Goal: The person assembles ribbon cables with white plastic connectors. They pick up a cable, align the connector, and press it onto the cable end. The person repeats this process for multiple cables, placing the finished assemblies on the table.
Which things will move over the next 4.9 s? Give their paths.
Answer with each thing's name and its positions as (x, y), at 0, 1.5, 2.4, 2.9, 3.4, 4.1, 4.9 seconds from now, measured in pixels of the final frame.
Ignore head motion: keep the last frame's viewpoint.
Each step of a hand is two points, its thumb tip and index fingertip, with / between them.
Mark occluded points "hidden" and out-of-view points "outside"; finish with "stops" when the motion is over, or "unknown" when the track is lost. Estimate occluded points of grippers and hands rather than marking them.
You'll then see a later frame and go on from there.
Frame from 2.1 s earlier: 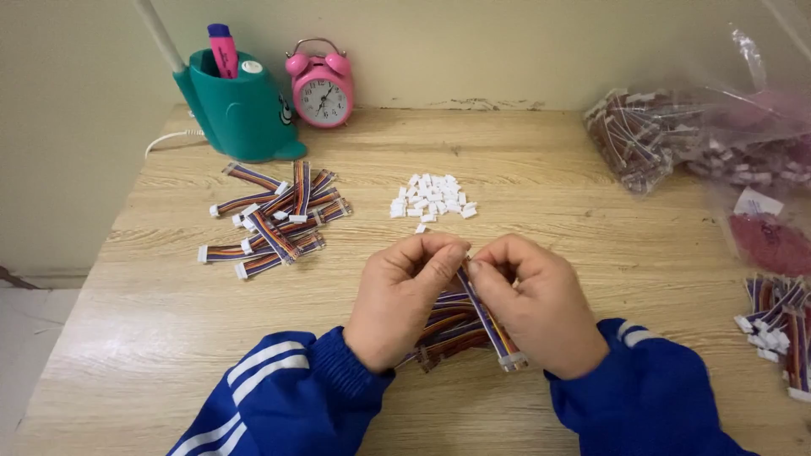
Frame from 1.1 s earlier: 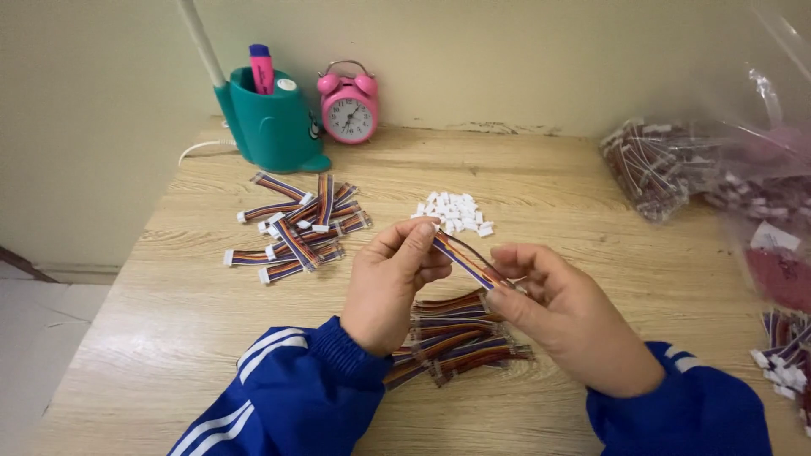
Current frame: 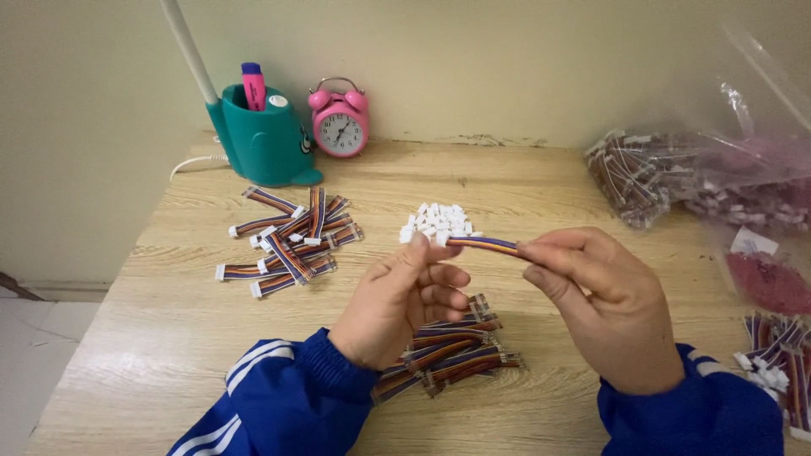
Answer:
multicolored ribbon cable with white connector: (484, 244) (525, 262) (535, 266) (381, 204) (330, 250) stops
multicolored ribbon cable with split strands: hidden hidden hidden hidden (443, 336) (448, 328) (478, 225)
left hand: (419, 239)/(457, 256) (454, 274)/(462, 268) (467, 286)/(476, 277) (341, 208)/(349, 213) (330, 207)/(323, 189) (420, 331)/(413, 325) (442, 263)/(435, 281)
right hand: (529, 270)/(523, 251) (501, 285)/(483, 273) (490, 288)/(478, 284) (490, 294)/(485, 281) (475, 342)/(480, 336) (474, 338)/(479, 324) (470, 246)/(467, 238)

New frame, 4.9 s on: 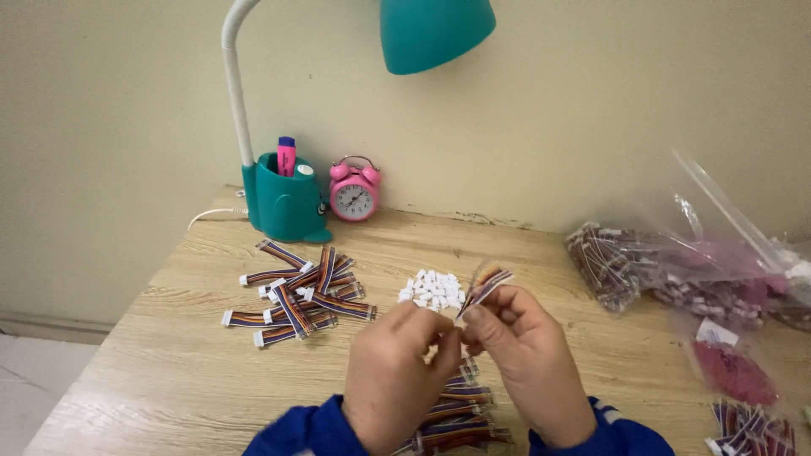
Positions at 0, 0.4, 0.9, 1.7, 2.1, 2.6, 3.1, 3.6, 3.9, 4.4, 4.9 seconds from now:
multicolored ribbon cable with split strands: (479, 295) (479, 326) (453, 329) (455, 340) (460, 350) (460, 357) (459, 347) (462, 345) (458, 345) (466, 349) (475, 353)
left hand: (447, 326)/(441, 341) (455, 319)/(436, 292) (432, 303)/(433, 299) (477, 354)/(475, 337) (476, 344)/(469, 361) (466, 344)/(460, 362) (470, 345)/(476, 339) (465, 342)/(468, 344) (460, 341)/(460, 348) (464, 342)/(461, 352) (462, 343)/(457, 357)
right hand: (471, 313)/(467, 305) (476, 332)/(474, 352) (467, 359)/(453, 338) (490, 345)/(506, 375) (491, 340)/(476, 331) (490, 338)/(481, 328) (485, 335)/(489, 353) (481, 339)/(494, 360) (486, 337)/(491, 351) (488, 342)/(487, 356) (487, 349)/(489, 359)

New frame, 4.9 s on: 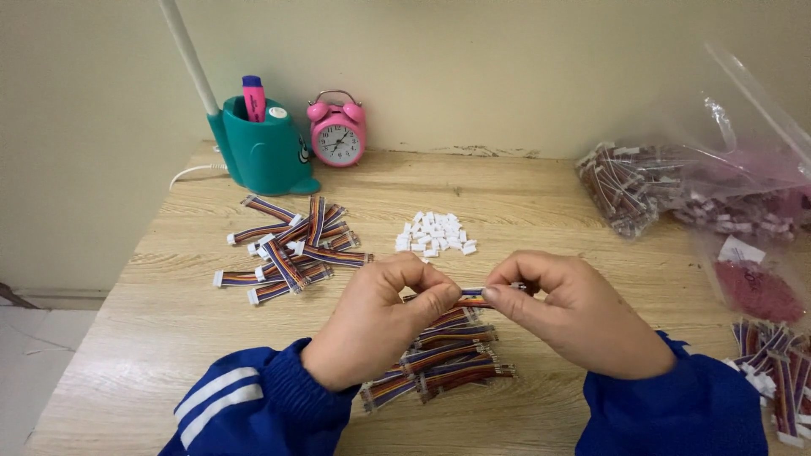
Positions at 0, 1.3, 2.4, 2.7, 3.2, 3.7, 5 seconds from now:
multicolored ribbon cable with split strands: (471, 298) (482, 305) (481, 305) (475, 305) (473, 294) (491, 310) (484, 305)
left hand: (456, 289)/(452, 303) (460, 299)/(453, 309) (455, 298)/(452, 310) (460, 297)/(460, 307) (443, 273)/(448, 296) (454, 298)/(458, 298) (440, 269)/(446, 292)

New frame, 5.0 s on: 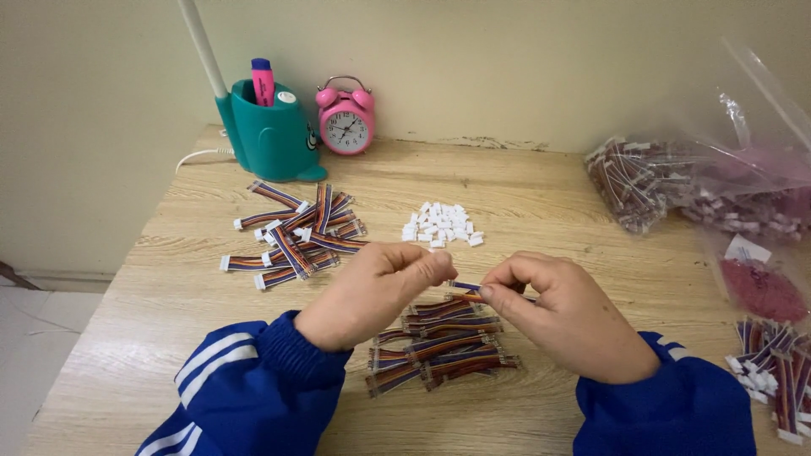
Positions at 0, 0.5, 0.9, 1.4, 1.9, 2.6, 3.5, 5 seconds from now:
multicolored ribbon cable with split strands: (492, 295) (502, 303) (501, 298) (497, 293) (503, 300) (512, 249) (462, 303) (515, 289)
small white plastic connector: (431, 251) (431, 251) (431, 251) (431, 251) (431, 251) (431, 251) hidden (450, 265)
left hand: (450, 257)/(454, 281) (461, 290)/(455, 299) (454, 286)/(449, 295) (439, 250)/(450, 261) (460, 284)/(451, 290) (427, 258)/(421, 246) (428, 300)/(417, 321) (440, 259)/(446, 254)
right hand: (483, 291)/(485, 302) (475, 299)/(481, 313) (476, 289)/(481, 304) (481, 285)/(483, 298) (475, 292)/(476, 302) (499, 236)/(503, 250) (449, 289)/(466, 313) (496, 278)/(497, 294)

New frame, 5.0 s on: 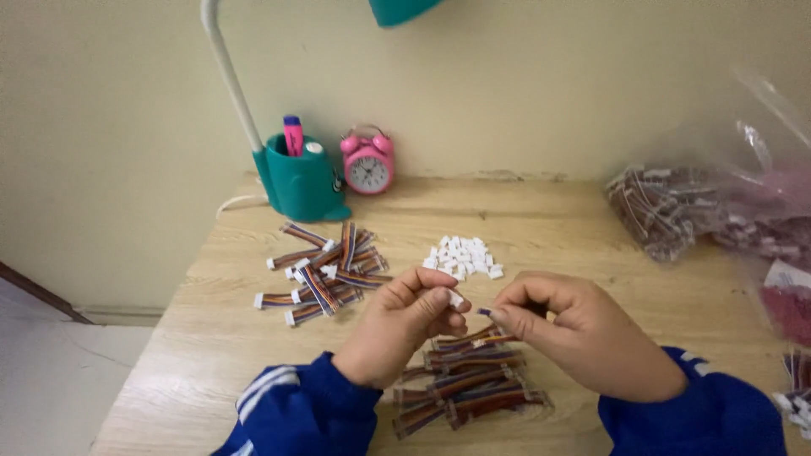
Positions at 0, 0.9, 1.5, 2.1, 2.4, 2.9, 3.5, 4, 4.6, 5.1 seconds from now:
small white plastic connector: (455, 299) (461, 314) (464, 314) (466, 315) (467, 315) (465, 315) (465, 318) stops
left hand: (445, 294)/(450, 289) (453, 314)/(464, 301) (456, 315)/(467, 302) (458, 316)/(466, 303) (457, 315)/(466, 304) (460, 315)/(465, 307) (462, 319)/(468, 305) (459, 318)/(467, 308) (460, 321)/(467, 309) (463, 324)/(467, 312)

